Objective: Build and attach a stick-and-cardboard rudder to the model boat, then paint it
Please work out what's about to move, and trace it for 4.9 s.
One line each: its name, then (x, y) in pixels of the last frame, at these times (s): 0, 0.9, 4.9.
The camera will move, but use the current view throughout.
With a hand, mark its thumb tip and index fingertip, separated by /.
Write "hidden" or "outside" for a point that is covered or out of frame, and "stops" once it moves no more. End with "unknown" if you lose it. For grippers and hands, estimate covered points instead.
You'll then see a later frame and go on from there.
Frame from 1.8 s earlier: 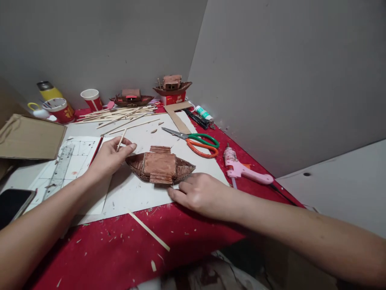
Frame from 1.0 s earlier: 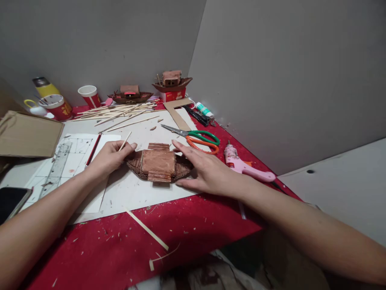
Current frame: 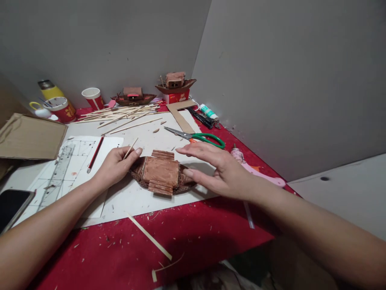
brown cardboard model boat: (162, 173) (163, 177) (131, 153)
flat pale wooden stick: (131, 147) (130, 147) (94, 125)
left hand: (142, 151)/(135, 166) (143, 150)/(132, 166) (96, 129)/(103, 140)
right hand: (186, 172)/(175, 153) (184, 170)/(177, 147) (181, 163)/(173, 153)

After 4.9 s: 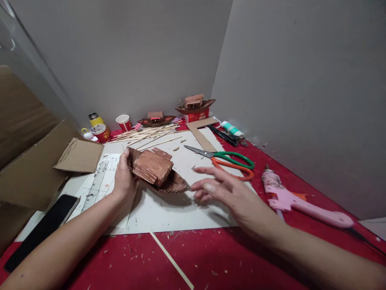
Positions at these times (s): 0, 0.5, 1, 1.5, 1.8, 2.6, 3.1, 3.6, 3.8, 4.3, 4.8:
brown cardboard model boat: (154, 170) (166, 172) (184, 183) (186, 195) stops
flat pale wooden stick: (127, 147) (130, 152) (126, 158) (143, 160) (146, 166) (157, 195) (162, 203) (177, 212) (181, 210) (182, 207) (154, 180)
left hand: (129, 149)/(133, 158) (136, 155)/(144, 164) (126, 141)/(140, 151) (154, 158)/(148, 161) (157, 164)/(149, 170) (168, 198)/(165, 205) (170, 204)/(169, 209) (171, 209)/(177, 207) (174, 211)/(184, 209) (176, 209)/(183, 211) (158, 187)/(151, 188)
right hand: (200, 183)/(194, 173) (193, 186)/(188, 177) (215, 176)/(202, 169) (208, 178)/(204, 177) (218, 158)/(226, 171) (212, 168)/(228, 177) (212, 170)/(225, 180) (212, 172)/(224, 181) (211, 172)/(222, 182) (212, 168)/(224, 178) (238, 162)/(248, 178)

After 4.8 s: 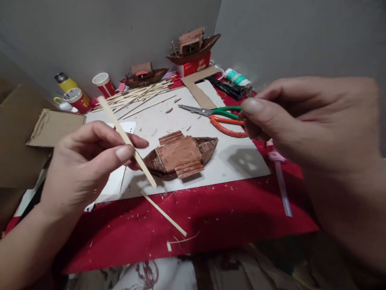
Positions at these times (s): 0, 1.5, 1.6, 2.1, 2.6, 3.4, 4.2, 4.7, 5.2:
flat pale wooden stick: (127, 142) (185, 197) (195, 194) (210, 187) (205, 197) (182, 203) (179, 219) (178, 221) (183, 215)
flat pale wooden stick: (165, 214) (165, 214) (165, 215) (162, 206) (140, 197) (119, 173) stops
left hand: (135, 150)/(123, 152) (146, 198)/(145, 208) (146, 208)/(153, 208) (146, 220)/(146, 228) (135, 207)/(136, 207) (122, 174)/(115, 186) (179, 225)/(172, 242) (177, 228)/(170, 242) (182, 226)/(174, 242)
right hand: (241, 104)/(251, 125) (214, 208)/(216, 211) (220, 207)/(223, 209) (241, 203)/(243, 208) (230, 210)/(237, 220) (204, 209)/(217, 226) (185, 227)/(195, 240) (187, 232)/(192, 238) (193, 226)/(194, 226)

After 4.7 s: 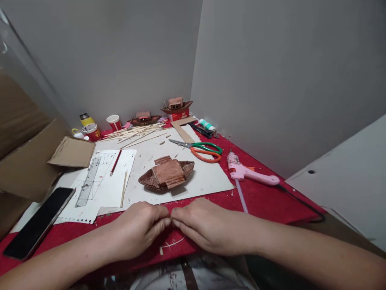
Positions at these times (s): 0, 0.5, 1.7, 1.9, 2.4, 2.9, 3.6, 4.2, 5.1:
flat pale wooden stick: (170, 217) (174, 208) (157, 157) (155, 151) (161, 139) (158, 129) (161, 142) (120, 135) (149, 173)
thin wood sliver: hidden hidden hidden hidden hidden hidden hidden (141, 221) (193, 205)
left hand: (169, 221)/(164, 236) (173, 213)/(167, 226) (153, 171)/(152, 183) (152, 150)/(153, 160) (161, 133)/(161, 145) (159, 120)/(155, 127) (164, 128)/(161, 133) (119, 122)/(117, 123) (150, 176)/(156, 172)
right hand: (177, 225)/(181, 233) (180, 215)/(181, 220) (160, 173)/(164, 175) (159, 155)/(163, 156) (166, 142)/(169, 145) (160, 131)/(165, 136) (167, 152)/(170, 158) (172, 227)/(163, 227) (199, 199)/(201, 214)

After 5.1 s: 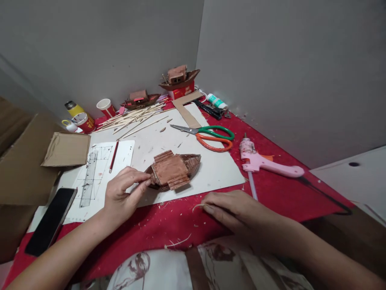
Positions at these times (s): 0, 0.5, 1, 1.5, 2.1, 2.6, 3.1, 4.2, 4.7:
pink hot glue gun: (262, 163) (262, 163) (262, 163) (262, 163) (262, 163) (262, 163) (255, 159) hidden (196, 218)
thin wood sliver: (197, 207) (208, 189) (208, 185) (210, 179) (212, 173) (218, 176) stops
left hand: (147, 183)/(154, 180) (149, 185)/(159, 181) (151, 185)/(159, 179) (153, 187)/(157, 175) (137, 184)/(135, 172) (138, 182)/(137, 174) (138, 183)/(138, 175) (145, 189)/(149, 177) (148, 182)/(156, 180)
right hand: (205, 206)/(207, 219) (214, 189)/(211, 198) (216, 186)/(209, 193) (219, 181)/(211, 184) (219, 174)/(215, 174) (245, 147)/(239, 143) (277, 169)/(263, 156) unknown

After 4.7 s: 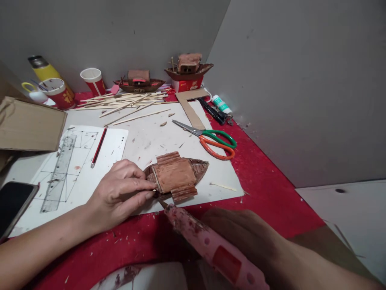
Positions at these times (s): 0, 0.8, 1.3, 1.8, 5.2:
flat pale wooden stick: (154, 190) (149, 194) (154, 192) (149, 194) (139, 183)
pink hot glue gun: (211, 246) (205, 254) (211, 248) (202, 242) hidden
left hand: (149, 191)/(159, 188) (137, 191)/(154, 186) (151, 193)/(157, 195) (146, 194)/(154, 195) (135, 174)/(130, 182)
right hand: (225, 258)/(216, 264) (215, 257)/(211, 253) (225, 271)/(208, 251) (210, 253)/(202, 246) unknown

